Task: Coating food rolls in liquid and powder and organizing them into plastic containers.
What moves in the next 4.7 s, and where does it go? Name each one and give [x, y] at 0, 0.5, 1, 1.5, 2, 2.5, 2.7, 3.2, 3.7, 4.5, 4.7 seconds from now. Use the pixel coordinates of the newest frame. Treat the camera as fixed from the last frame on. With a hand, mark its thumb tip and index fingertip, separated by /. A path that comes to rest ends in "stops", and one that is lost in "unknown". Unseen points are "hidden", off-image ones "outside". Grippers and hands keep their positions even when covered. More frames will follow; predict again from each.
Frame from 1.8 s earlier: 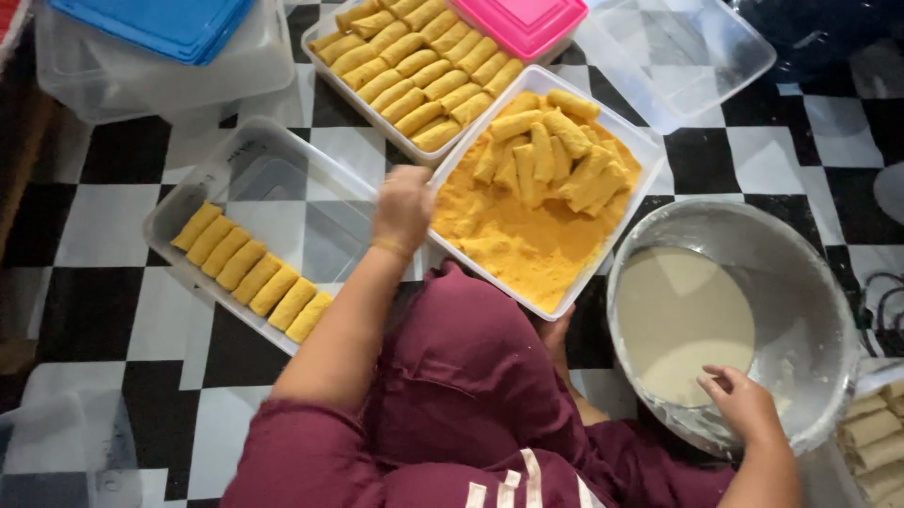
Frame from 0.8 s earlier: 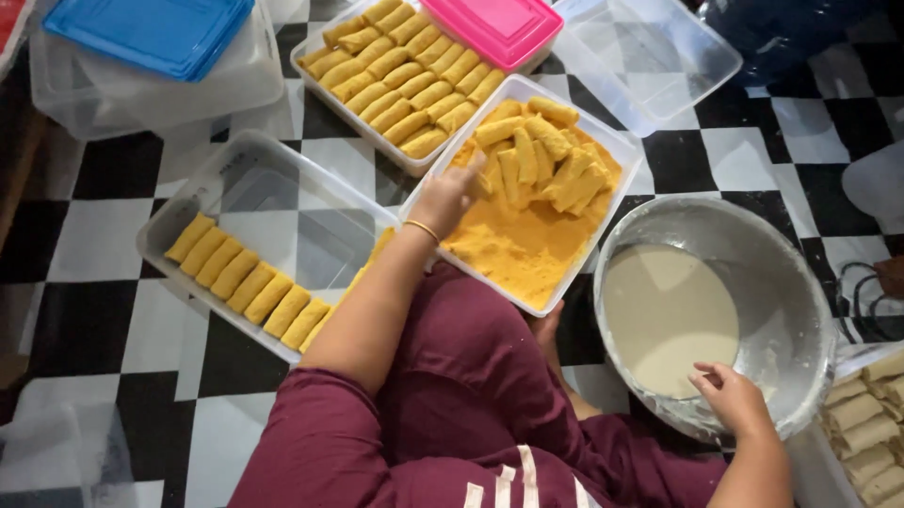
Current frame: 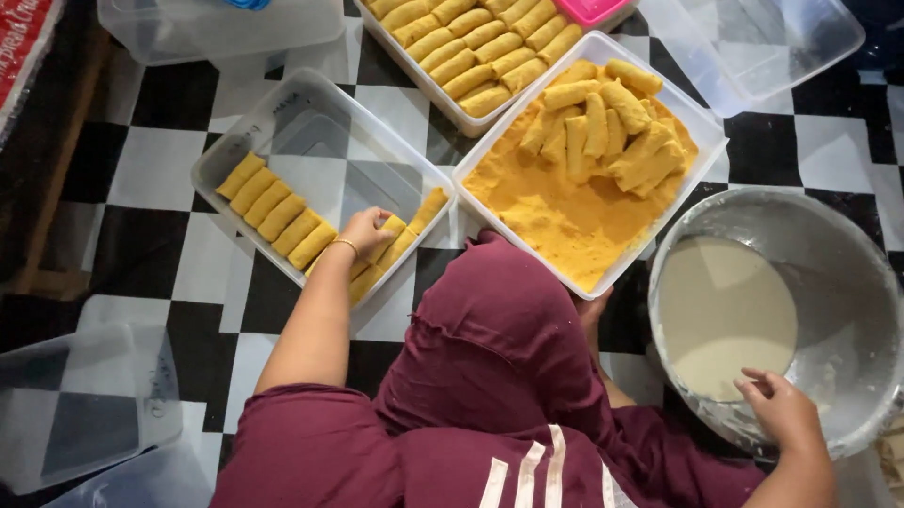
yellow crumb-coated roll: hidden hidden [551, 189] [447, 147] [370, 224] stops
yellow crumb-coated roll: hidden hidden hidden hidden hidden hidden [534, 131] [550, 160] [417, 136] [345, 213] [345, 213]
left hand: [391, 236]/[389, 220] [513, 226]/[500, 212] [537, 208]/[545, 187] [434, 154]/[432, 114] [366, 228]/[370, 212] [540, 157]/[523, 155] [532, 149]/[515, 145] [547, 150]/[544, 136] [419, 146]/[423, 113] [434, 145]/[434, 136] [548, 156]/[534, 147]

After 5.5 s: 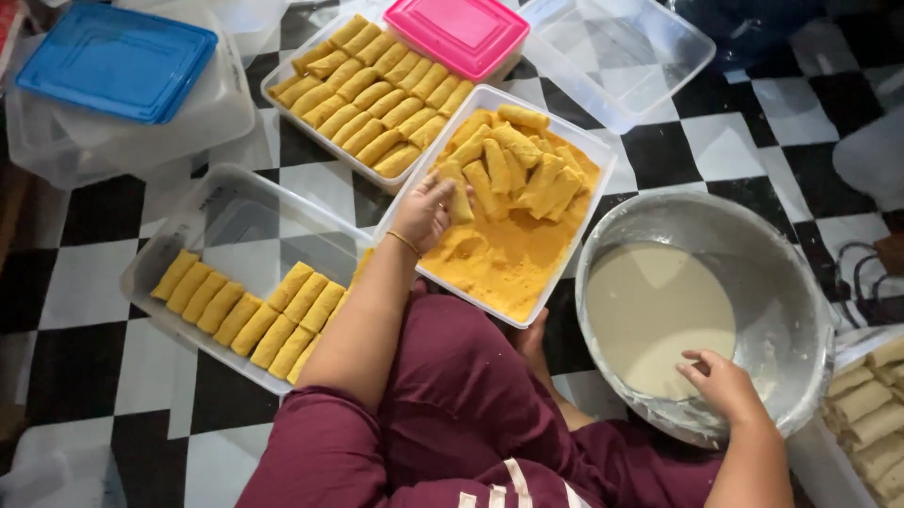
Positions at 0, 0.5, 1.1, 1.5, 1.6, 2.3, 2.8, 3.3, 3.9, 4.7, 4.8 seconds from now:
yellow crumb-coated roll: [455, 192] [342, 222] [347, 261] [338, 264] stops
yellow crumb-coated roll: hidden hidden [489, 172] [489, 172] [489, 172] [464, 177] [330, 222] [321, 252] stops
yellow crumb-coated roll: hidden [469, 198] [469, 198] [469, 198] [469, 198] [469, 198] [469, 198] [469, 198] [434, 241] [393, 201] [342, 199]
left hand: [448, 186]/[450, 167] [352, 223]/[335, 196] [350, 263]/[342, 246] [360, 207]/[358, 196] [427, 181]/[430, 179] [464, 198]/[464, 162] [338, 230]/[337, 203] [327, 256]/[322, 241] [426, 229]/[428, 224] [392, 226]/[398, 215] [360, 232]/[363, 221]

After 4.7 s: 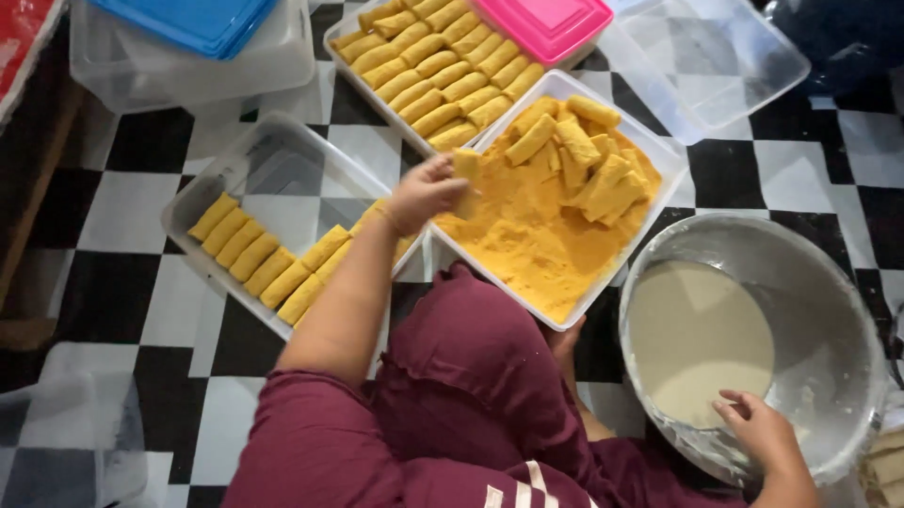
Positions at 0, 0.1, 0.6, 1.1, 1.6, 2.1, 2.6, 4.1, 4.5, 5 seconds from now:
yellow crumb-coated roll: [463, 182] [412, 173] [356, 212] [350, 221] stops
yellow crumb-coated roll: hidden hidden hidden hidden [532, 159] [324, 195] [315, 240] [297, 247] stops
yellow crumb-coated roll: hidden hidden hidden hidden [568, 152] [568, 152] [568, 152] [299, 216] [292, 225] [281, 237]
left hand: [456, 207]/[462, 198] [422, 209]/[425, 198] [360, 217]/[356, 202] [495, 161]/[502, 144] [514, 169]/[518, 144] [328, 206]/[331, 181] [315, 232]/[313, 216] [298, 220]/[302, 201] [309, 211]/[301, 189] [550, 185]/[544, 169]
right hand: [716, 406]/[721, 394] [714, 404]/[719, 394] [713, 413]/[719, 404] [717, 408]/[721, 398] [717, 401]/[722, 393] [713, 410]/[719, 402] [713, 413]/[719, 403] [702, 419]/[705, 413] [704, 416]/[708, 407] [702, 410]/[706, 401]

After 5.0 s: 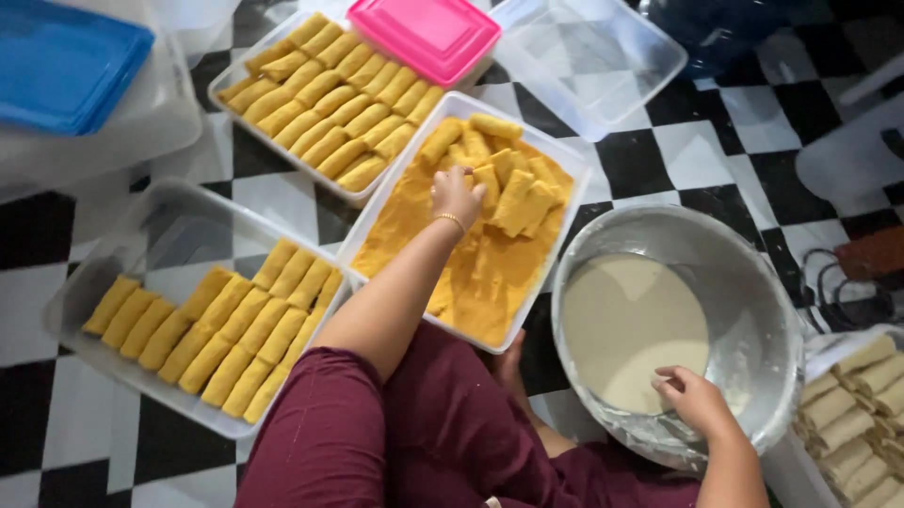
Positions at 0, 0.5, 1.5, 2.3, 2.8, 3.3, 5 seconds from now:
yellow crumb-coated roll: [484, 186] [419, 212] hidden [173, 269] stops
yellow crumb-coated roll: hidden [480, 231] [480, 231] [470, 230] [179, 229] [180, 255] [192, 251]
yellow crumb-coated roll: hidden hidden hidden hidden [533, 223] [533, 223] [160, 227]
left hand: [479, 192]/[471, 176] [421, 220]/[419, 198] [205, 244]/[189, 214] [463, 245]/[469, 220] [175, 242]/[171, 216] [165, 257]/[159, 233] [174, 232]/[154, 217]
right hand: [659, 386]/[661, 376] [655, 388]/[655, 378] [666, 406]/[665, 394] [643, 391]/[643, 383] unknown

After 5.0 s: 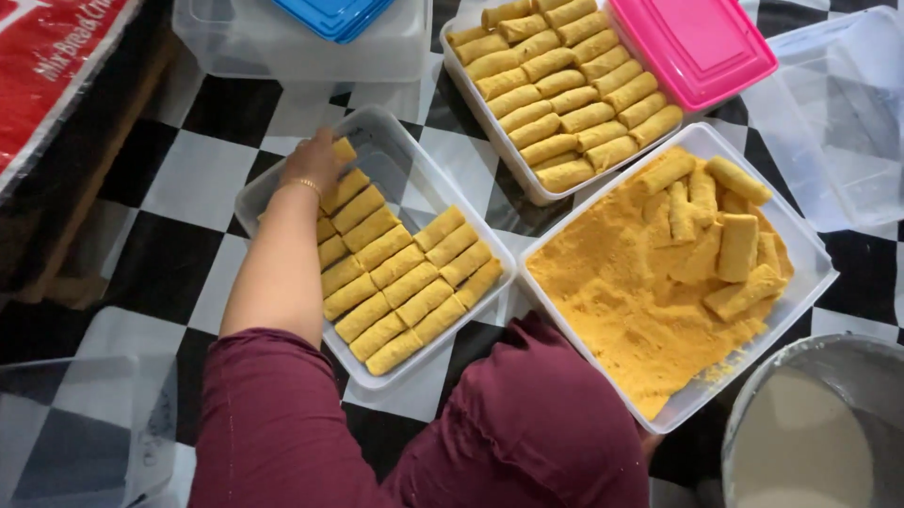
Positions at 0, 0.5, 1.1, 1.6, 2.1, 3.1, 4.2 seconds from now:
yellow crumb-coated roll: [336, 155] [344, 156] [332, 163] [347, 170] stops
left hand: [347, 166]/[336, 143] [341, 167]/[338, 146] [359, 175]/[358, 163] [420, 321]/[394, 284] [425, 325]/[395, 282] [394, 221]/[354, 198] [789, 420]/[795, 392]

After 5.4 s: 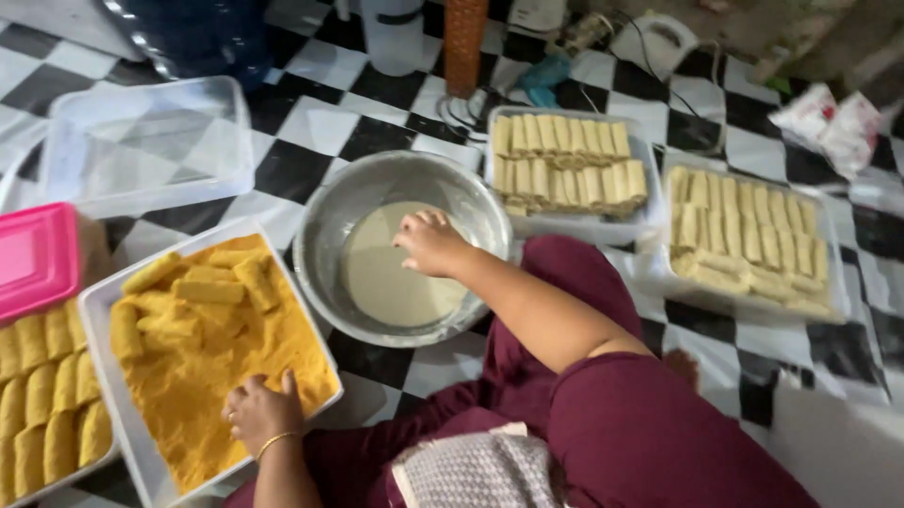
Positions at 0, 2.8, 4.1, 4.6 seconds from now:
yellow crumb-coated roll: [208, 291] [208, 291] [177, 356] outside
right hand: [406, 263]/[397, 246] [419, 307]/[414, 293] [432, 309]/[428, 297] [440, 313]/[436, 302]

